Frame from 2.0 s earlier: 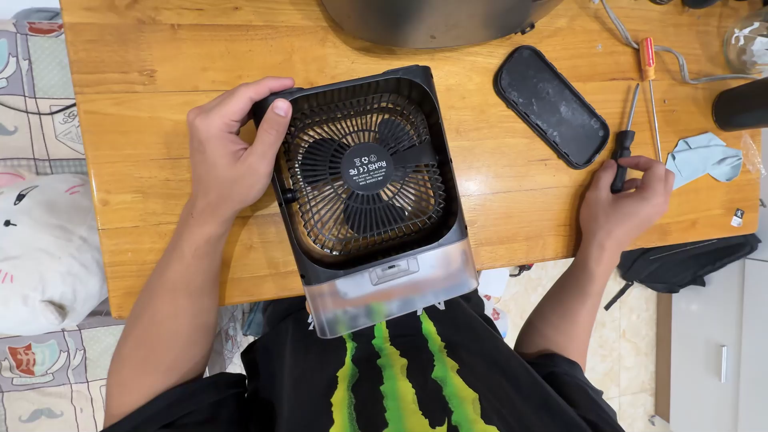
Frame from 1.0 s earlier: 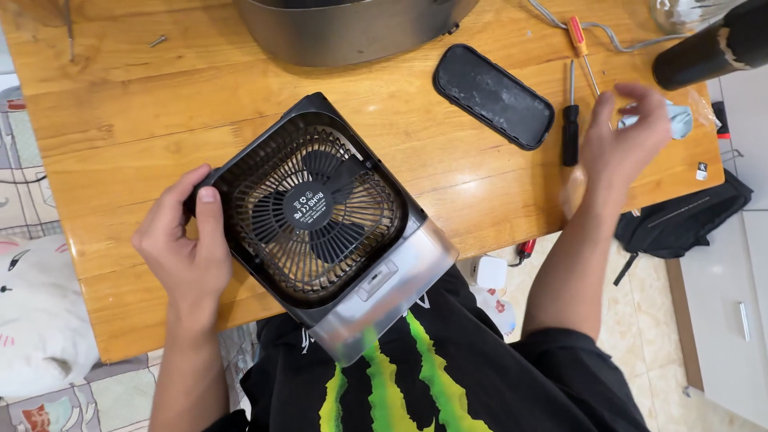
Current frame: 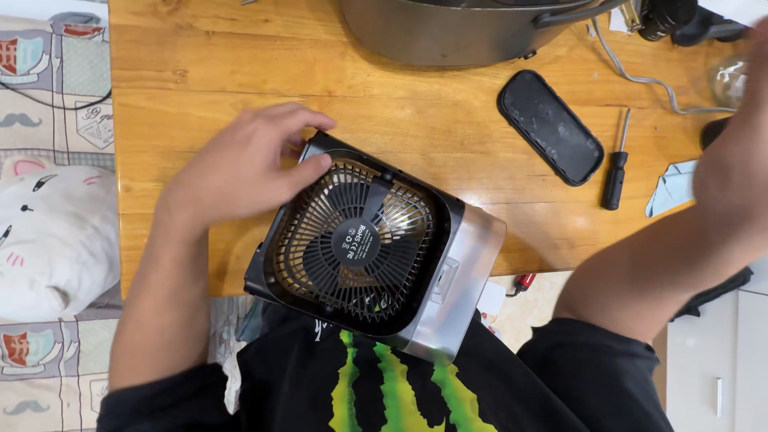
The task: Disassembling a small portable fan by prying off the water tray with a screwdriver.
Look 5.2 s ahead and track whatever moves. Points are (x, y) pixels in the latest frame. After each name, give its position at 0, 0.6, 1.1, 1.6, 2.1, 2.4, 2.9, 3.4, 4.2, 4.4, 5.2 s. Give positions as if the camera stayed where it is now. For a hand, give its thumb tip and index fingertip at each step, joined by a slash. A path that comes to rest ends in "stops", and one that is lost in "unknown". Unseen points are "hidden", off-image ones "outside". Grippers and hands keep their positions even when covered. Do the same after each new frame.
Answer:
black portable fan with clear tank: (372, 248) (399, 234) (395, 235) (398, 240) (397, 238) (399, 231) (397, 205) (397, 205) (401, 214) stops
red and yellow screwdriver: (608, 75) (528, 52) (447, 49) (462, 53) (462, 52) (475, 52) (476, 47) (465, 49) (449, 42) (447, 40) (439, 47)
left hand: (329, 163)/(331, 127) (393, 134)/(404, 107) (395, 132)/(401, 113) (398, 134)/(405, 117) (397, 133)/(403, 114) (385, 111)/(390, 98) (224, 67)/(231, 47) (371, 86)/(375, 90) (389, 119)/(401, 113) stops

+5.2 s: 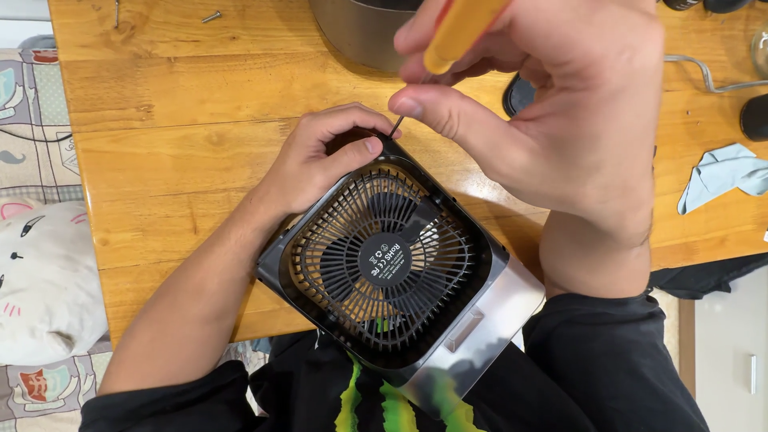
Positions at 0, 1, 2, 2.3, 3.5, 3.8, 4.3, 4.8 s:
red and yellow screwdriver: (432, 72) (460, 55) (449, 69) (465, 71) (484, 48) (480, 22) (468, 52) (454, 71)
left hand: (381, 141)/(394, 135) (380, 138)/(394, 132) (375, 126)/(389, 125) (310, 82)/(319, 140) (372, 120)/(375, 120) (365, 120)/(391, 120) (380, 139)/(399, 125) (381, 143)/(399, 129)
right hand: (389, 81)/(422, 52) (446, 53)/outside (477, 19)/outside (512, 18)/outside outside outside/(688, 35) outside/(647, 37) (632, 14)/(641, 54)

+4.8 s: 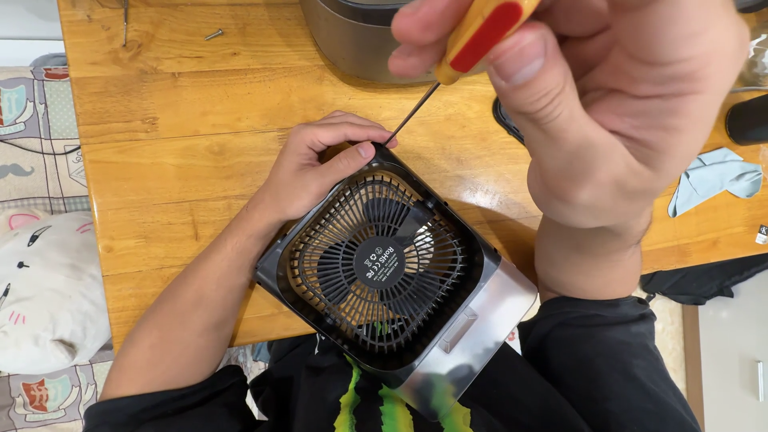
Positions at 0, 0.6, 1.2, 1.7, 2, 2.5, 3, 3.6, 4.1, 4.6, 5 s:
red and yellow screwdriver: (439, 82) (434, 100) (445, 102) (452, 99) (438, 104) (434, 109) (433, 108) (431, 94) (434, 85) (446, 84) (439, 84)
right hand: (600, 27)/(612, 63) (576, 48)/(595, 77) (588, 65)/(611, 90) (585, 75)/(614, 96) (571, 88)/(604, 108) (556, 89)/(594, 104) (542, 83)/(583, 93) (530, 80)/(577, 83) (519, 64)/(570, 62) (520, 71)/(574, 64) (519, 83)/(577, 74)

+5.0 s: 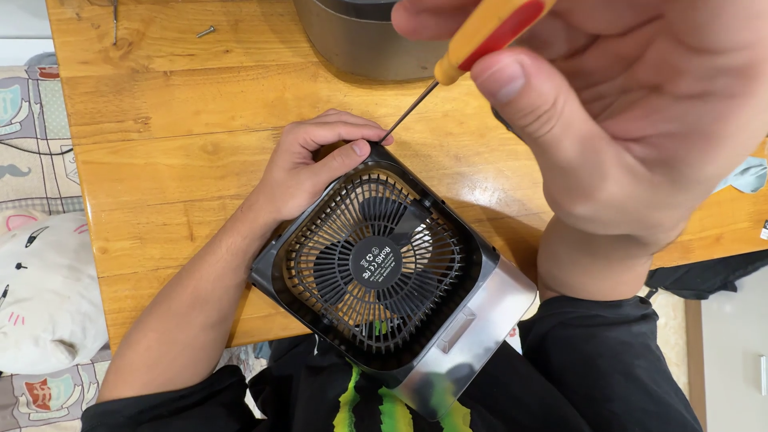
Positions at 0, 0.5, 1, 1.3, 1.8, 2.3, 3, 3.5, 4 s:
red and yellow screwdriver: (438, 80) (432, 90) (429, 88) (427, 87) (427, 83) (429, 80) (429, 77) (422, 89) (433, 88)
right hand: (521, 78)/(581, 68) (497, 80)/(560, 66) (482, 82)/(549, 59) (473, 69)/(541, 41) (462, 85)/(533, 50) (446, 84)/(514, 42) (435, 91)/(509, 40) (439, 101)/(514, 45) (415, 110)/(487, 47)

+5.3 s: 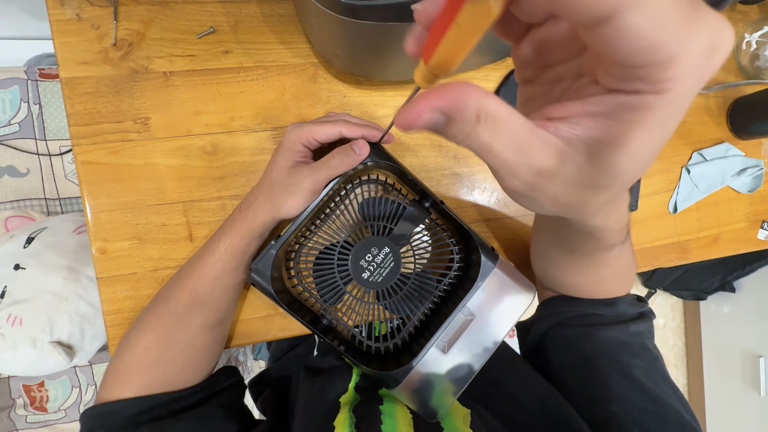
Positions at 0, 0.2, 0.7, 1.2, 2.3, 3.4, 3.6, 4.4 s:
red and yellow screwdriver: (419, 85) (421, 78) (408, 69) (417, 80) (431, 71) (427, 59) (405, 67) (453, 48)
right hand: (376, 98)/(441, 10) (380, 111)/(447, 22) (352, 99)/(391, 46) (380, 112)/(407, 108) (401, 104)/(378, 125) (390, 99)/(380, 110) (365, 114)/(380, 108) (404, 94)/(399, 100)

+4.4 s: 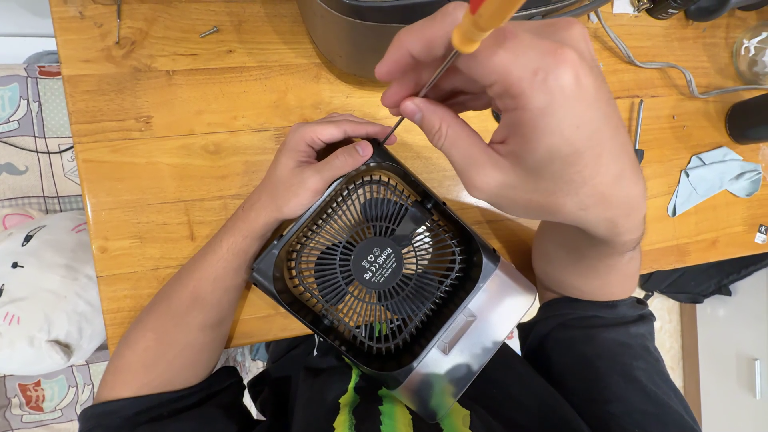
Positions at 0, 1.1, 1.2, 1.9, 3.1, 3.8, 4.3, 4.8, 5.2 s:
black portable fan with clear tank: (392, 272) (393, 271) (393, 273) (392, 273) (391, 272) (390, 275) (389, 274) (370, 283) (360, 292)
red and yellow screwdriver: (458, 50) (429, 57) (429, 62) (427, 68) (521, 14) (622, 54) (632, 52) (635, 57) (633, 72)
tiny fan screw: hidden hidden hidden hidden hidden (533, 109) (543, 108) (553, 107) hidden
left hand: (372, 148)/(391, 132) (371, 147)/(389, 133) (370, 147)/(389, 135) (370, 148)/(388, 135) (371, 147)/(391, 131) (369, 148)/(389, 130) (368, 148)/(389, 135) (355, 152)/(367, 152) (365, 204)/(364, 194)
right hand: (409, 95)/(404, 102) (396, 96)/(396, 102) (396, 94)/(395, 98) (394, 106)/(400, 99) (441, 85)/(450, 80) (624, 24)/(630, 37) (626, 30)/(638, 36) (656, 14)/(677, 12) (512, 132)/(524, 92)

